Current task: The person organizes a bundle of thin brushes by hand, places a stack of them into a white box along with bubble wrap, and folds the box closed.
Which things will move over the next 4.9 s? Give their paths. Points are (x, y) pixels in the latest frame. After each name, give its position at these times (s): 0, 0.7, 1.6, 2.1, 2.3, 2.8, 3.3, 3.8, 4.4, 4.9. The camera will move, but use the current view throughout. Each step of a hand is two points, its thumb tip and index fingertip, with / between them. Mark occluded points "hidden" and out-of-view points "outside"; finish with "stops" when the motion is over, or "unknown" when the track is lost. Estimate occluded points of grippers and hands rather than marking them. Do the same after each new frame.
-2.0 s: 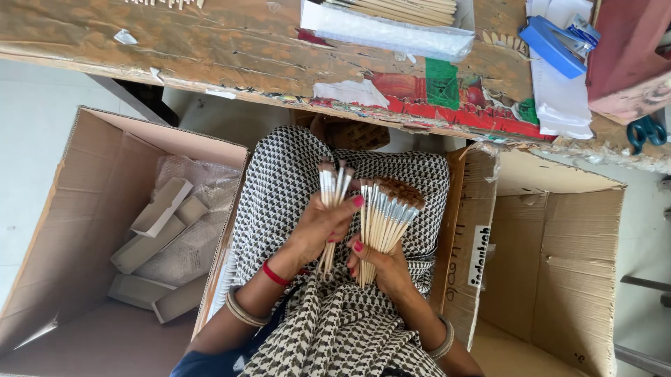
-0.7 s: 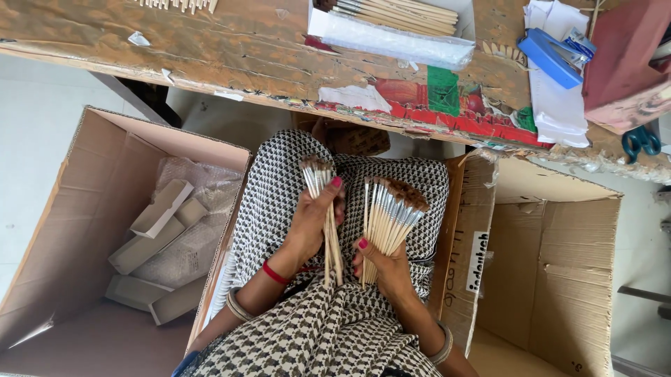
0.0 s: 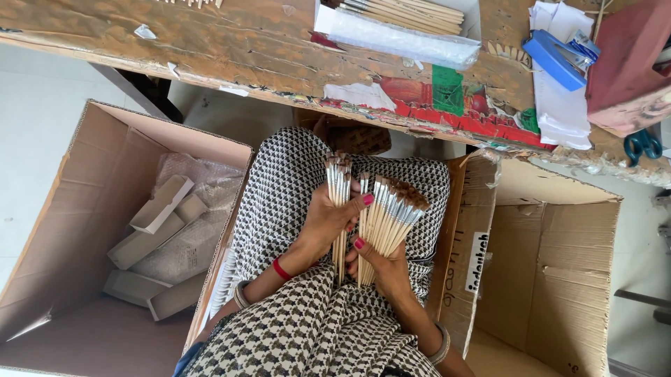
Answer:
thick bundle of wooden brushes: (339, 212) (340, 217) (343, 217) (340, 216) (339, 219) (340, 223) (336, 222) (338, 222) (339, 223) (327, 229)
fanned bunch of wooden brushes: (385, 223) (389, 227) (385, 227) (386, 228) (387, 229) (391, 229) (385, 230) (391, 230) (392, 236) (390, 245)
left hand: (367, 197)/(362, 192) (364, 195)/(359, 188) (368, 200)/(361, 193) (367, 202)/(362, 192) (369, 207)/(366, 197) (359, 204)/(357, 196) (361, 204)/(358, 189) (362, 209)/(356, 199) (365, 203)/(362, 192) (352, 216)/(348, 203)
right hand: (358, 241)/(358, 231) (363, 242)/(358, 232) (362, 244)/(359, 230) (365, 244)/(358, 237) (367, 245)/(360, 235) (370, 244)/(364, 239) (365, 245)/(355, 235) (370, 245)/(356, 249) (372, 247)/(364, 247) (365, 254)/(356, 249)

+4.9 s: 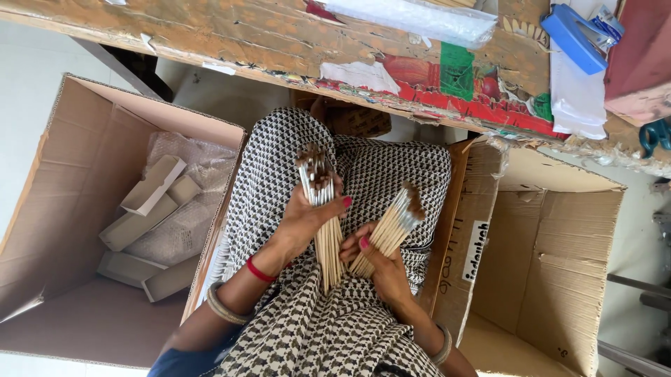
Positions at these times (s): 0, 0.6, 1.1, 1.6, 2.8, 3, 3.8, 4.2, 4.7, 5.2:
thick bundle of wooden brushes: (324, 215) (328, 196) (334, 199) (336, 201) (283, 215) (204, 177) outside outside outside outside
fanned bunch of wooden brushes: (389, 230) (380, 217) (380, 220) (382, 223) outside outside hidden hidden hidden hidden
white paper strip: hidden hidden hidden hidden hidden hidden hidden (593, 64) (567, 68) outside
left hand: (351, 202)/(347, 188) (359, 194)/(350, 181) (358, 199)/(328, 182) (363, 202)/(316, 185) (313, 211)/(311, 200) (231, 163)/(216, 149) outside outside outside outside
right hand: (364, 240)/(354, 234) (363, 238)/(351, 233) (365, 235)/(354, 225) (366, 237)/(354, 232) outside outside (589, 320)/(540, 302) (601, 34)/(605, 26) (617, 42)/(605, 42) outside

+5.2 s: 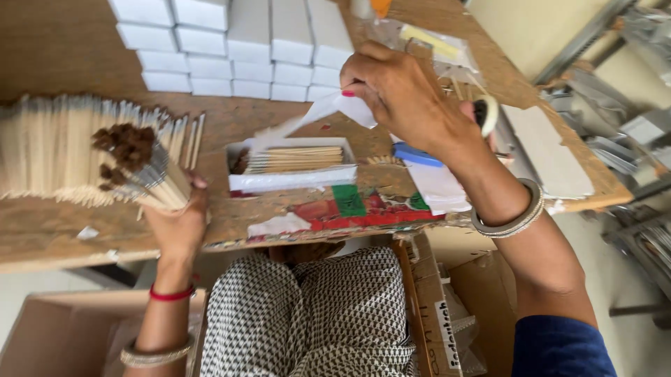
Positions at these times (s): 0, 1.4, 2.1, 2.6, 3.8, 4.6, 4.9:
thick bundle of wooden brushes: (147, 171) (304, 154) (296, 159) (310, 186) (346, 180) stops
white box tray: (291, 164) (291, 164) (291, 164) (313, 191) (309, 192) (314, 186) (314, 186)
bubble wrap sheet: (296, 180) (296, 180) (296, 180) (326, 244) (334, 234) stops
white paper strip: hidden hidden hidden hidden (440, 191) (481, 152) (387, 125)
left hand: (198, 185)/(191, 180) (315, 176)/(295, 156) (222, 160)/(225, 122) (252, 233)/(240, 163) (359, 211)/(379, 189) (458, 162)/(447, 107) (331, 116)/(350, 109)
right hand: (362, 89)/(349, 85) (317, 175)/(315, 134) (375, 161)/(356, 126) (381, 207)/(364, 150) (430, 175)/(428, 173) (513, 147)/(492, 136) (438, 141)/(428, 133)

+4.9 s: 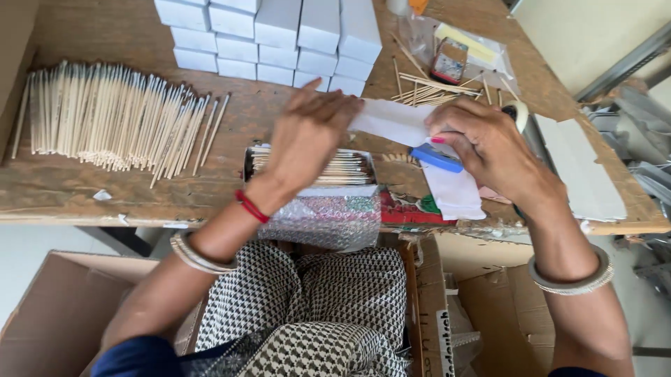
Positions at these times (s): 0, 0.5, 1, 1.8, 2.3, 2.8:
bubble wrap sheet: (321, 218) (321, 218) (321, 218) (321, 218) (321, 165) (313, 161)
white paper strip: (390, 121) (297, 165) (313, 168) (313, 172) (317, 166) (317, 166)
left hand: (336, 107)/(355, 101) (232, 183)/(255, 147) (356, 200)/(320, 157) (254, 218)/(277, 159) (280, 161)/(264, 169) (269, 151)/(264, 130)
right hand: (441, 143)/(430, 133) (352, 176)/(346, 173) (362, 185)/(341, 164) (382, 216)/(344, 174) (358, 157)/(360, 157) (352, 156)/(353, 147)

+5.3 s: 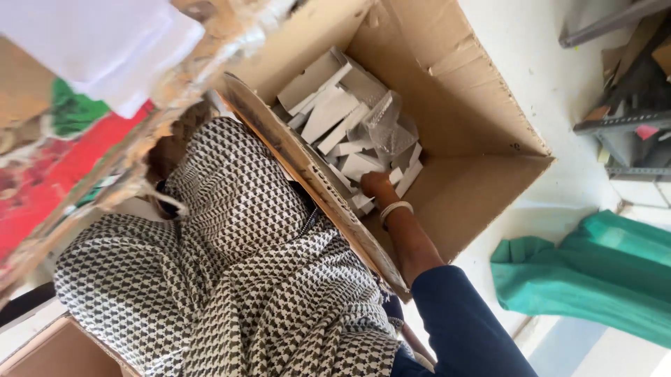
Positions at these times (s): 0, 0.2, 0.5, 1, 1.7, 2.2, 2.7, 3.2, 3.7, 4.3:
white box lid: (362, 168) (372, 172) (463, 221) outside outside outside outside outside outside outside
right hand: (367, 185)/(365, 183) (376, 151)/(374, 147) (512, 185)/(471, 188) outside outside outside outside outside outside unknown

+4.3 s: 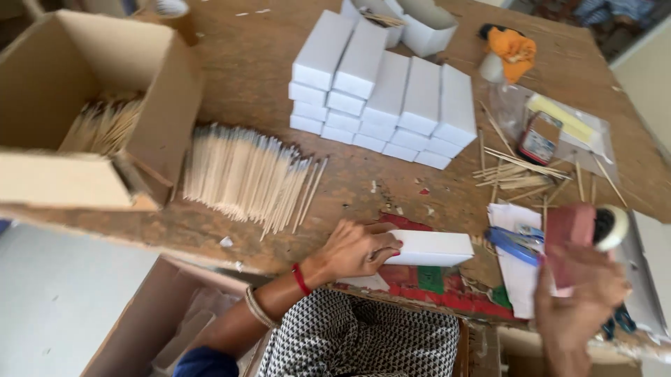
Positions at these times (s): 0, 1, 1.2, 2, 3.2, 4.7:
white box tray: (421, 251) (418, 252) (421, 253) (421, 250) (405, 213) (420, 235)
white box lid: (421, 247) (417, 249) (420, 250) (421, 247) (403, 210) (419, 233)
left hand: (390, 253)/(399, 250) (381, 255)/(382, 248) (385, 255)/(386, 248) (381, 255)/(408, 241) (403, 213)/(406, 203) (412, 264)/(436, 253)
right hand: (540, 268)/(552, 256) (613, 301)/(611, 298) (613, 303)/(614, 304) (448, 262)/(405, 266) (626, 283)/(612, 280) (499, 269)/(429, 262)

